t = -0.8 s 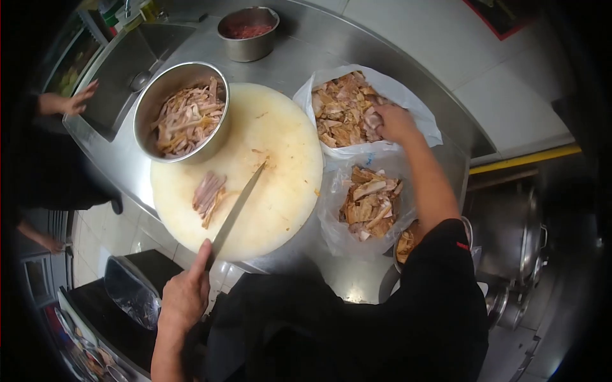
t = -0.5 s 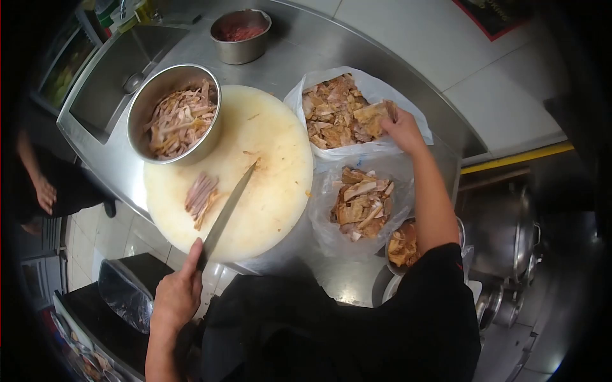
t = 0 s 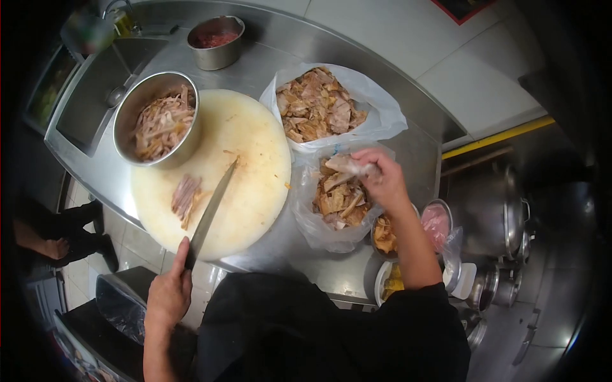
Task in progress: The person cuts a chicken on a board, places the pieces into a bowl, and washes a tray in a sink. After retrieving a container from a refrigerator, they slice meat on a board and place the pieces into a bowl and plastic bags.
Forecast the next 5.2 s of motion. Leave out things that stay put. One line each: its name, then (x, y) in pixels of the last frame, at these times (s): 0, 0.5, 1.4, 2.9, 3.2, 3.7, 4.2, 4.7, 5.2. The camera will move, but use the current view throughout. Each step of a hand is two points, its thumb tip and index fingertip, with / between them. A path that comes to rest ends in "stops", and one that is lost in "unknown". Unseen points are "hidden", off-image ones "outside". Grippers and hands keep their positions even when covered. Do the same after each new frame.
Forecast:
long kitchen knife with yellow handle: (207, 219) (208, 216) (206, 215) (206, 212) (207, 212) (204, 212) (206, 212) (189, 224) (189, 245)
flat browned piece of meat: (348, 166) (349, 189) (342, 190) (356, 183) stops
pale fatty piece of meat: hidden hidden hidden hidden hidden (342, 107) (346, 104) (223, 220) (212, 221)
left hand: (186, 277)/(183, 239) (186, 275)/(182, 238) (186, 275)/(181, 239) (188, 274)/(181, 237) (188, 274)/(182, 237) (190, 276)/(181, 238) (190, 274)/(182, 236) (188, 286)/(174, 247) (176, 304)/(178, 264)
right hand: (362, 174)/(360, 159) (359, 199)/(364, 183) (342, 193)/(342, 184) (362, 184)/(364, 175) (347, 122)/(348, 118) (337, 107)/(338, 106) (353, 110)/(352, 108) (241, 201)/(227, 196) (223, 224)/(214, 208)

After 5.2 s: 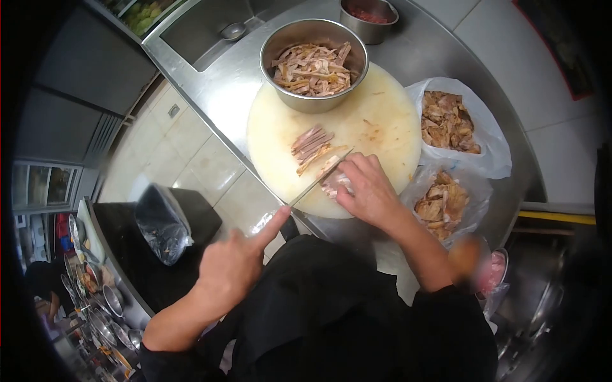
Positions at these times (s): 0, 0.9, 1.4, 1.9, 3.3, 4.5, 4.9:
long kitchen knife with yellow handle: (306, 191) (309, 189) (320, 178) (322, 165) (329, 159) (299, 182) (303, 193)
pale fatty piece of meat: (336, 179) (337, 182) (341, 182) (359, 200) hidden hidden hidden
thick pink chunk of meat with browned skin: hidden hidden hidden hidden (458, 128) (339, 159) (343, 160)
left hand: (257, 244)/(286, 205) (260, 231)/(292, 194) (280, 219)/(299, 182) (277, 210)/(296, 173) (285, 212)/(299, 172) (280, 226)/(282, 187) (280, 237)/(285, 200)
right hand: (346, 186)/(343, 168) (346, 184)/(347, 168) (344, 186)/(349, 169) (356, 219)/(356, 206) (454, 138)/(468, 117) (347, 158)/(352, 145) (349, 157)/(353, 145)

